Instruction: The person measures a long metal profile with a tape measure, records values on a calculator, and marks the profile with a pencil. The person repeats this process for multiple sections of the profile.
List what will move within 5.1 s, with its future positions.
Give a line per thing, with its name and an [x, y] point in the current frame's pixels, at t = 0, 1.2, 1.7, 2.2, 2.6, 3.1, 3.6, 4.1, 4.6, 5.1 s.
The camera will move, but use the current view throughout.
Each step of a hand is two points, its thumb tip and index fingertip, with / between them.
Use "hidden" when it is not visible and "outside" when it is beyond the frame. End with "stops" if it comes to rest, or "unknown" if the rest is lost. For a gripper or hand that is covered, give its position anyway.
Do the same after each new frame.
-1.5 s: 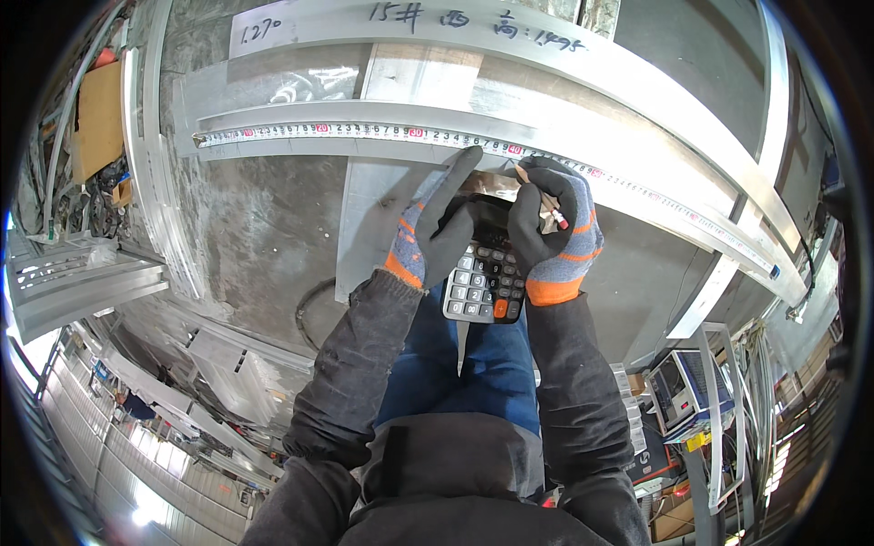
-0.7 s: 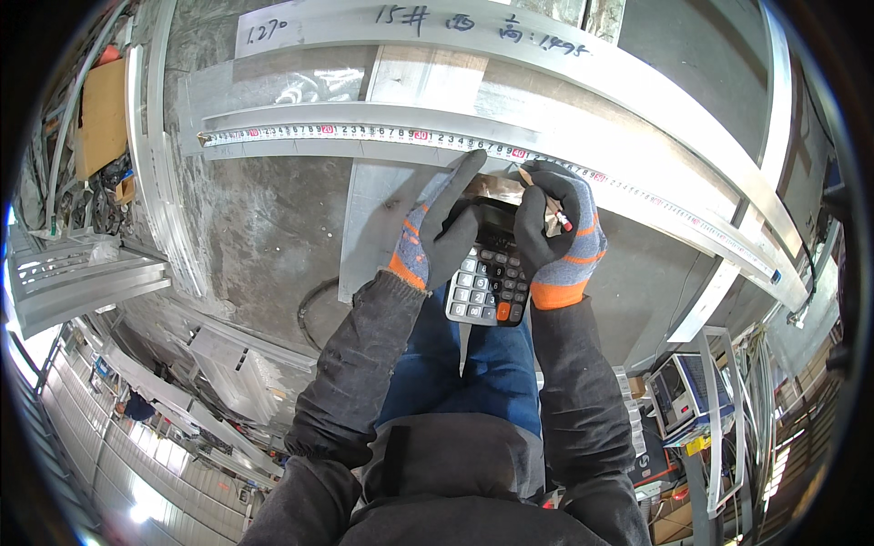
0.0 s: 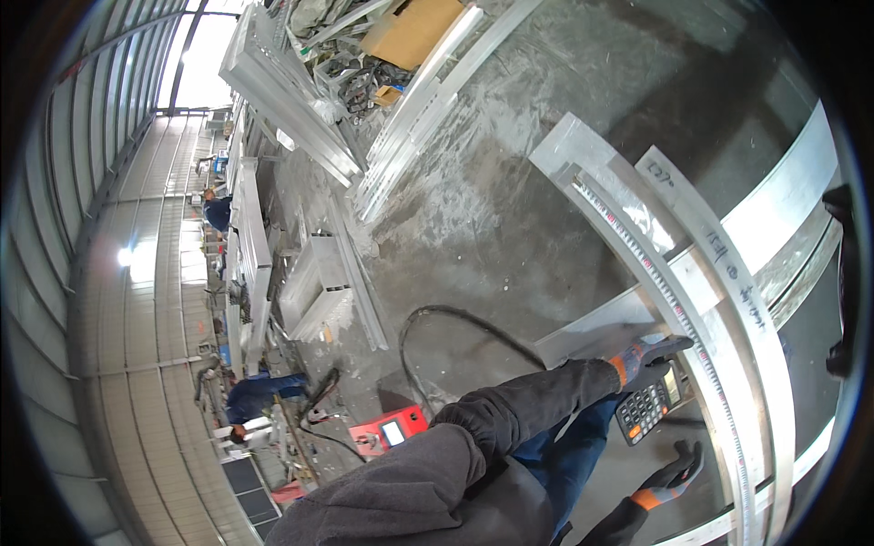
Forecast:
black desktop calculator: [650, 401] [653, 400] [625, 388] [628, 410] [635, 442] stops
left hand: [665, 369]/[686, 343] [664, 368]/[680, 338] [640, 349]/[657, 318] [639, 365]/[652, 346] [645, 400]/[652, 396] stops
right hand: [690, 456]/[696, 444] [660, 458]/[657, 452] [626, 440]/[634, 432] [631, 451]/[642, 437] [634, 487]/[646, 468] stops

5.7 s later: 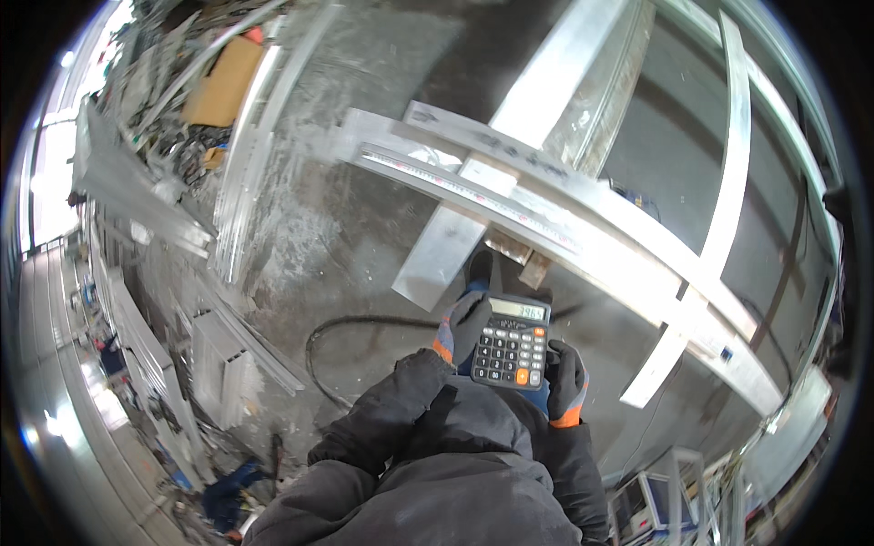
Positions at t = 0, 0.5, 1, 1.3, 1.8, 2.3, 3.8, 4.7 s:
black desktop calculator: [511, 343] [501, 325] [481, 314] [481, 316] [513, 310] [514, 295] [504, 306] [491, 295]
left hand: [487, 309]/[489, 300] [464, 289]/[468, 281] [454, 273]/[471, 268] [457, 273]/[472, 267] [481, 269]/[486, 259] [468, 262]/[478, 253] [467, 275]/[472, 264] [437, 286]/[443, 275]
right hand: [564, 355]/[552, 345] [534, 350]/[540, 331] [547, 324]/[539, 317] [546, 326]/[538, 320] [547, 331]/[547, 318] [544, 320]/[548, 301] [548, 315]/[537, 308] [533, 301]/[526, 286]

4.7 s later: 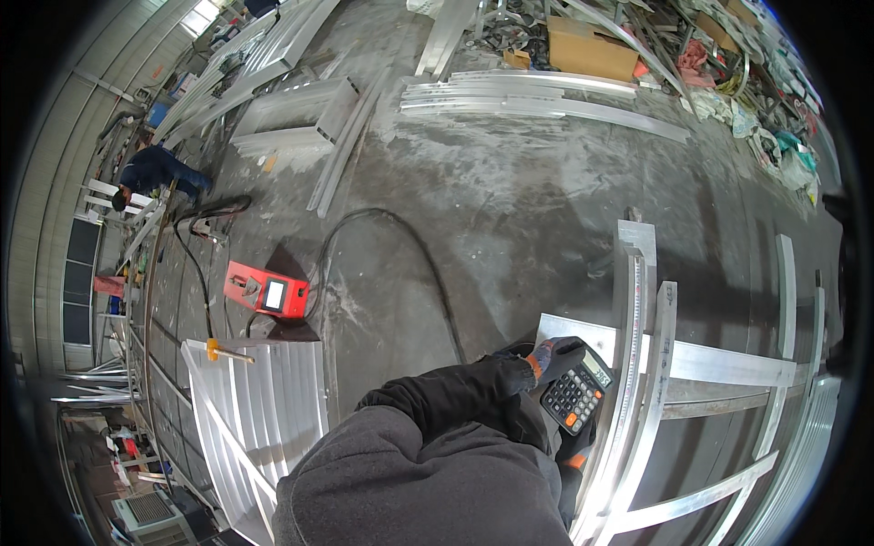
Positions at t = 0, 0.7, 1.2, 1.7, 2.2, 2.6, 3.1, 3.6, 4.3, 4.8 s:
black desktop calculator: [576, 390] [576, 398] [575, 398] [562, 396] [566, 418] [565, 442] [563, 481] [539, 510] [560, 501] [565, 496]
pencil with red eraser end: hidden hidden hidden hidden hidden [581, 470] [545, 504] [508, 533] hidden hidden
left hand: [583, 354]/[587, 353] [586, 362]/[590, 361] [583, 362]/[587, 362] [572, 364]/[576, 361] [589, 392]/[593, 392] [755, 364]/[776, 361] [756, 502]/[768, 507] outside unknown
right hand: [573, 420]/[581, 409] [568, 426]/[579, 417] [568, 426]/[580, 415] [571, 425]/[578, 414] [596, 437]/[583, 431] [577, 473]/[574, 458] [558, 513]/[564, 498] [518, 533]/[524, 524] [548, 531]/[555, 517] [569, 526]/[569, 512]

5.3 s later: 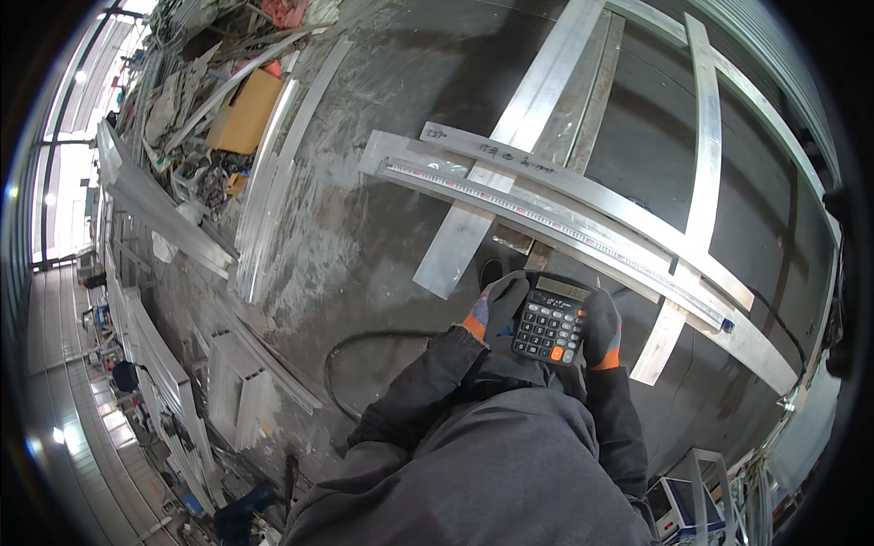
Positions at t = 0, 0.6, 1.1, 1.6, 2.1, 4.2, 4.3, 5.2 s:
black desktop calculator: [553, 319] [520, 307] [510, 301] [517, 299] [527, 303] stops
pencil with red eraser end: [598, 284] [622, 333] hidden hidden hidden hidden hidden hidden
left hand: [524, 286]/[527, 277] [500, 272]/[506, 275] [489, 263]/[496, 266] [499, 262]/[507, 268] [506, 275]/[506, 265] stops
right hand: [600, 297]/[583, 299] [714, 438]/[714, 386] [630, 315]/[624, 298] [557, 321]/[548, 306] [558, 324]/[555, 305] [548, 334]/[555, 306] stops

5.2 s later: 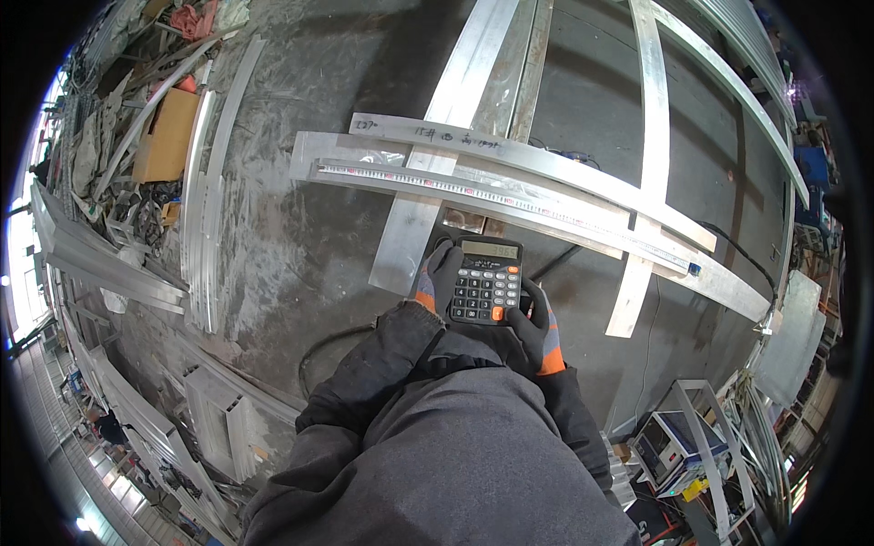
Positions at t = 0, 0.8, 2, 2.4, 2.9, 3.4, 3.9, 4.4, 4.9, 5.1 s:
black desktop calculator: [486, 281] [485, 280] [479, 279] [482, 283] [483, 290] [484, 293] [496, 266] [493, 265] stops
pencil with red eraser end: hidden hidden [556, 230] [555, 234] [552, 234] [552, 234] [553, 235] [543, 223] [516, 222] [515, 222]
left hand: [458, 254]/[454, 245] [460, 254]/[455, 244] [455, 255]/[458, 256] [458, 260]/[455, 259] [458, 265]/[455, 264] [460, 267]/[455, 263] [477, 243]/[475, 214] [478, 241]/[479, 206] stops
right hand: [513, 312]/[515, 279] [512, 309]/[516, 277] [549, 225]/[545, 212] [545, 230]/[543, 214] [542, 231]/[543, 213] [544, 229]/[543, 213] [544, 229]/[543, 213] [536, 218]/[533, 209] [512, 220]/[511, 213] [512, 220]/[511, 211]

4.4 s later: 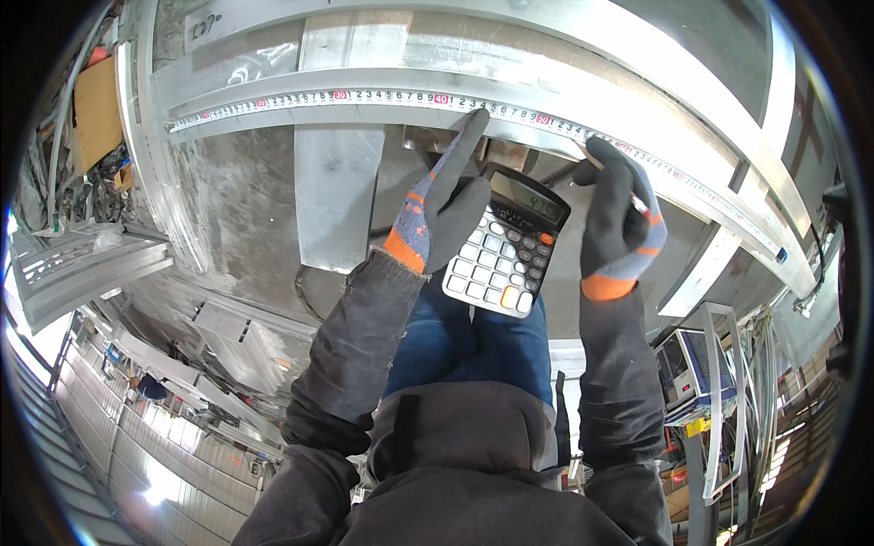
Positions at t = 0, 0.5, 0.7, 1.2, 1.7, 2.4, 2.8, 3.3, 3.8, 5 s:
pencil with red eraser end: [617, 182] [556, 163] [555, 162] [557, 169] [558, 167] hidden hidden hidden hidden hidden
right hand: [605, 167]/[597, 141] [548, 156]/[547, 140] [547, 154]/[546, 136] [547, 156]/[544, 141] [540, 160]/[544, 145] [568, 281]/[563, 257] [551, 291]/[557, 257] [558, 290]/[557, 256] [558, 292]/[560, 256] [567, 293]/[569, 259]

